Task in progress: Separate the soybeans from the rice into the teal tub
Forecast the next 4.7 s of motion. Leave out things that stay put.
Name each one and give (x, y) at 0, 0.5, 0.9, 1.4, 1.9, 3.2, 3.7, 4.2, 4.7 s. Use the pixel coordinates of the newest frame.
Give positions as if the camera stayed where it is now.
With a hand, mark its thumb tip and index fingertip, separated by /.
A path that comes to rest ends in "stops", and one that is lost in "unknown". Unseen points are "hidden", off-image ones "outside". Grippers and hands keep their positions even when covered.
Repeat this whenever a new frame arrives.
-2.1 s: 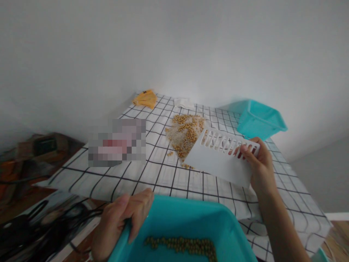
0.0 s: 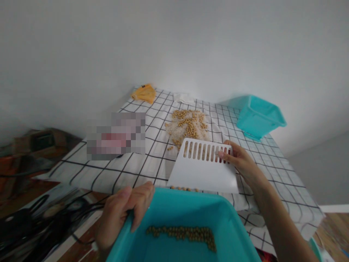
white slotted plastic scraper: (204, 167) (203, 169) (212, 151) (223, 140) (214, 146) (228, 134) (224, 133) stops
teal plastic tub with soybeans: hidden (183, 231) (183, 232) (184, 230) (184, 231) (183, 261) outside outside outside
right hand: (216, 153)/(223, 155) (219, 156)/(225, 159) (230, 144)/(235, 149) (245, 135)/(242, 143) (231, 141)/(236, 144) (249, 130)/(245, 125) (241, 135)/(241, 135) stops

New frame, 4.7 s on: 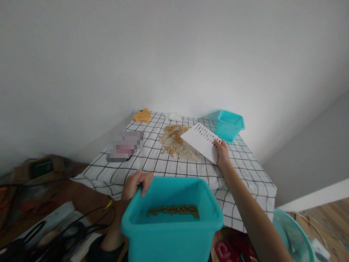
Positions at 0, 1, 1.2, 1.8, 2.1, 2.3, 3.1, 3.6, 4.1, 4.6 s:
white slotted plastic scraper: (202, 141) (195, 146) (196, 147) (196, 147) (197, 145) (202, 157) (204, 151) (195, 149) (188, 148) (183, 150)
teal plastic tub with soybeans: (172, 216) (173, 208) (174, 209) (174, 210) (174, 209) (174, 207) (173, 195) (173, 188) (161, 197) (157, 201)
right hand: (214, 140)/(214, 140) (207, 139)/(208, 143) (207, 140)/(209, 144) (207, 141)/(209, 144) (208, 141)/(209, 142) (207, 144)/(207, 145) (214, 140)/(215, 148) (206, 144)/(207, 143) (199, 144)/(202, 144) (196, 147)/(199, 145)

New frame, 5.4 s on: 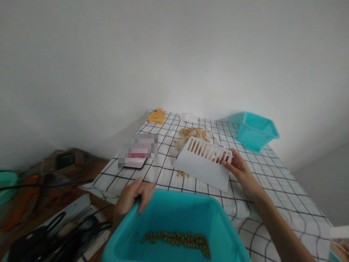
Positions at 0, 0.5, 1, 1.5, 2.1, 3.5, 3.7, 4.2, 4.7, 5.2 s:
white slotted plastic scraper: (204, 162) (202, 165) (201, 173) (200, 173) (226, 145) (229, 149) (229, 148) (228, 148) (228, 148) (225, 149)
teal plastic tub with soybeans: (177, 231) (177, 232) (178, 231) (181, 232) (180, 233) (196, 229) stops
left hand: (141, 177)/(138, 215) (141, 176)/(139, 215) (142, 177)/(140, 215) (143, 178)/(143, 217) (145, 178)/(142, 215) (159, 172)/(161, 209) stops
right hand: (221, 161)/(223, 156) (220, 163)/(221, 159) (217, 165)/(216, 160) (216, 168)/(215, 162) (242, 150)/(242, 147) (241, 149)/(243, 150) stops

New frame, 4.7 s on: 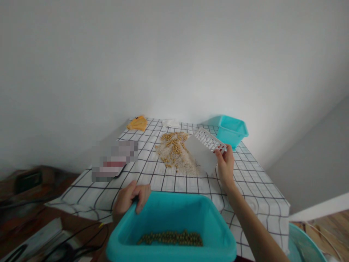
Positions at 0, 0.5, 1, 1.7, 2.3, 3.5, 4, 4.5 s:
white slotted plastic scraper: (205, 149) (202, 150) (200, 149) (194, 154) (191, 157) (198, 157) (196, 161) (196, 160)
teal plastic tub with soybeans: (172, 231) (172, 232) (173, 232) (169, 232) (163, 232) stops
left hand: (135, 179)/(136, 214) (137, 179)/(137, 212) (137, 180)/(136, 215) (134, 179)/(132, 214) (129, 177)/(125, 210) (132, 177)/(127, 211) stops
right hand: (216, 149)/(219, 149) (216, 150)/(218, 149) (213, 150)/(215, 149) (210, 152)/(211, 150) (206, 154)/(208, 151) (214, 151)/(214, 154) stops

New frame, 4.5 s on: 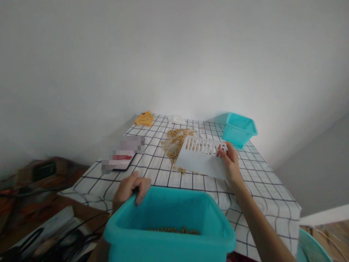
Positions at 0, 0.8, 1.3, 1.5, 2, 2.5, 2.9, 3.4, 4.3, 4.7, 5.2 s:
white slotted plastic scraper: (202, 157) (195, 156) (194, 160) (194, 157) (195, 156) (194, 158) (194, 158) (193, 160) (191, 164) stops
right hand: (219, 149)/(220, 152) (209, 152)/(211, 150) (209, 154)/(210, 151) (210, 152)/(211, 150) (210, 152)/(212, 150) (210, 153)/(211, 150) (209, 154)/(211, 151) (208, 154)/(210, 151) stops

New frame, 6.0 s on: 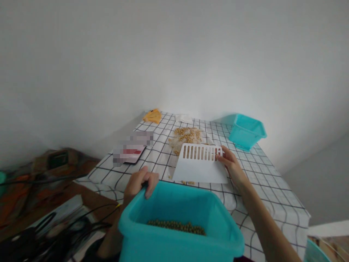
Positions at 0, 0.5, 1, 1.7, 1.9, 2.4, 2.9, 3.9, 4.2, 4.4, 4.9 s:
white slotted plastic scraper: (200, 163) (198, 160) (194, 163) (192, 168) (191, 169) (196, 161) (210, 146) (212, 147) (213, 147) (210, 147) (213, 150)
right hand: (215, 156)/(215, 151) (213, 155)/(213, 152) (210, 158)/(210, 154) (207, 162)/(206, 158) (206, 163)/(206, 159) (213, 157)/(210, 153) (226, 148)/(225, 145) (226, 147)/(227, 146) (227, 148)/(228, 147) (225, 148)/(226, 146) (226, 150)/(226, 148)

